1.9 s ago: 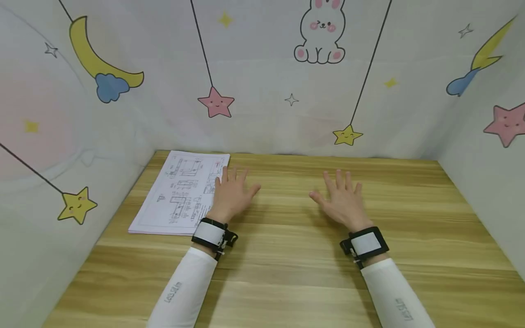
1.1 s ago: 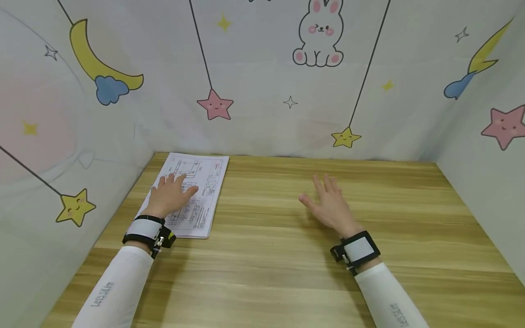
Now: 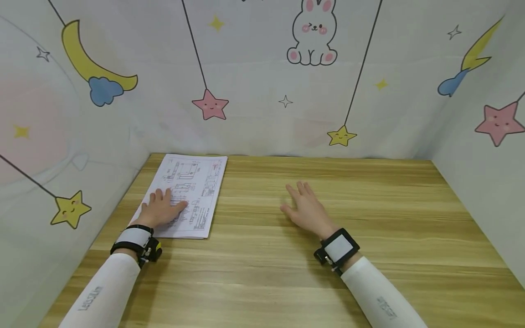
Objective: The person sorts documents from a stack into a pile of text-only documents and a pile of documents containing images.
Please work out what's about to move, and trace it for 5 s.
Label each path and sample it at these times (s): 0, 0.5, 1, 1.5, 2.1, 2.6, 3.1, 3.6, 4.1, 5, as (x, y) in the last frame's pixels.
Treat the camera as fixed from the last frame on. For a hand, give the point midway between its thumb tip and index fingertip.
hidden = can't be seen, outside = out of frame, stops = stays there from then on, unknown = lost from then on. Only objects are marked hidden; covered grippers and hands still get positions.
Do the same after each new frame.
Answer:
technical drawing sheet: (180, 192) (182, 193) (182, 192) (183, 192) (184, 192) (186, 193) (190, 191) (190, 191) (198, 194) (211, 195)
left hand: (174, 195) (170, 195) (169, 195) (171, 193) (175, 195) (178, 196) (184, 197) (172, 195) (176, 195) (188, 196)
right hand: (280, 195) (271, 196) (260, 196) (237, 201) (213, 198) (211, 195) (217, 193) (216, 198) (226, 194) (223, 196)

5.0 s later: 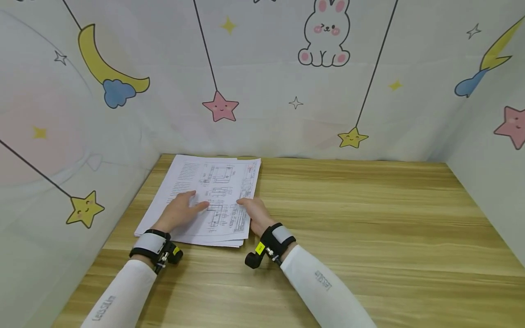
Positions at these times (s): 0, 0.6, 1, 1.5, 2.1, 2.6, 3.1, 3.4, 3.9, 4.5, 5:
technical drawing sheet: (221, 197) (233, 191) (250, 186) (272, 189) (299, 187) (326, 190) (357, 195) (369, 198) (375, 202) stops
left hand: (198, 196) (203, 186) (220, 185) (242, 186) (268, 187) (292, 195) (320, 206) (334, 213) (339, 223) (332, 217) (302, 195)
right hand: (232, 197) (249, 190) (266, 186) (288, 184) (319, 184) (346, 186) (375, 189) (387, 194) (395, 197) (387, 197) (348, 184)

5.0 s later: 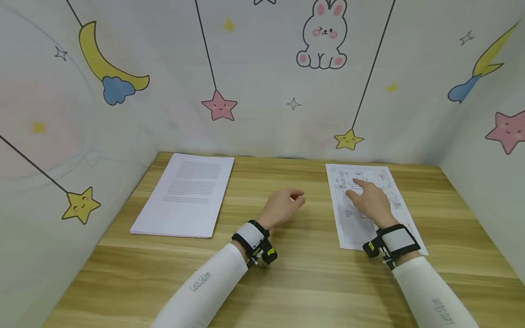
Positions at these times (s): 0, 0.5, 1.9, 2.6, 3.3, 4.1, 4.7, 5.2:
text-only sheet: (187, 192) (187, 192) (191, 193) (200, 193) (208, 192) (226, 181) (262, 182) (279, 191)
left hand: (299, 195) (241, 189) (181, 192) (185, 192) (188, 190) (194, 182) (231, 182) (249, 190)
right hand: (344, 185) (295, 186) (227, 194) (228, 193) (225, 200) (249, 189) (283, 194) (298, 201)

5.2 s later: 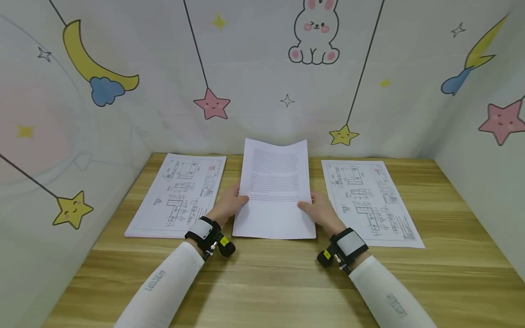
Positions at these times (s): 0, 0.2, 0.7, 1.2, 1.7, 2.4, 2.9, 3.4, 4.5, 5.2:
text-only sheet: (275, 190) (278, 193) (279, 199) stops
technical drawing sheet with red stamp: (180, 193) (180, 193) (180, 193) (180, 193) (180, 193) (180, 193) (180, 193) (180, 193) (188, 194) (196, 194)
left hand: (245, 189) (249, 194) (250, 200) (246, 203) (235, 189) (191, 181) (170, 191) (170, 194) (172, 193) (177, 195)
right hand: (294, 198) (296, 202) (299, 207) (303, 213) (293, 189) (258, 185) (238, 189) (217, 193) (215, 195) (212, 200)

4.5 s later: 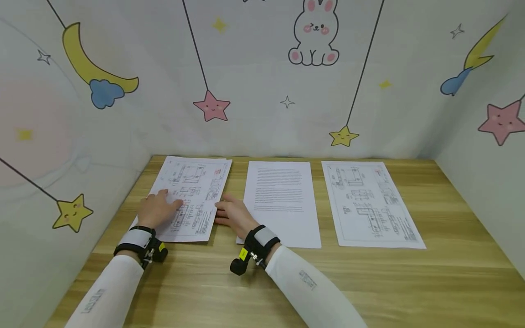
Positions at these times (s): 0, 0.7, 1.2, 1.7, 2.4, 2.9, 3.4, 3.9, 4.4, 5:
technical drawing sheet with red stamp: (188, 196) (196, 196) (206, 186) (227, 177) (272, 175) (303, 176) (329, 178) (353, 190) (368, 198) (369, 201)
left hand: (172, 196) (177, 197) (173, 186) (197, 182) (240, 184) (268, 183) (294, 190) (317, 199) (333, 212) (330, 217)
right hand: (215, 197) (213, 202) (227, 194) (249, 184) (292, 180) (323, 183) (350, 186) (375, 195) (392, 202) (391, 209)

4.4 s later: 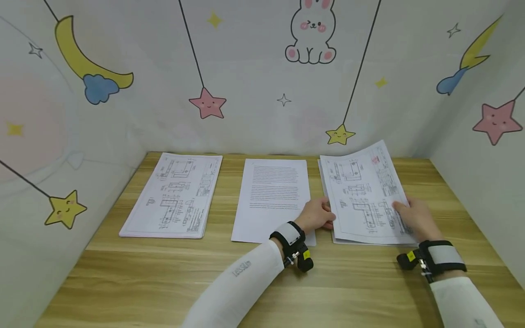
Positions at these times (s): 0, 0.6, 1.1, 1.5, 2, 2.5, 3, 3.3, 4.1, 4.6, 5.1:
technical drawing sheet: (176, 192) (176, 192) (176, 192) (176, 192) (176, 192) (176, 192) (176, 192) (176, 192) (182, 194) (187, 195) (186, 195)
left hand: (329, 210) (325, 216) (327, 214) (321, 206) (284, 189) (248, 178) (202, 178) (182, 185) (188, 199) (176, 193) (167, 196)
right hand: (387, 201) (386, 207) (386, 210) (382, 201) (343, 189) (310, 186) (275, 183) (254, 183) (216, 195) (214, 191) (212, 190)

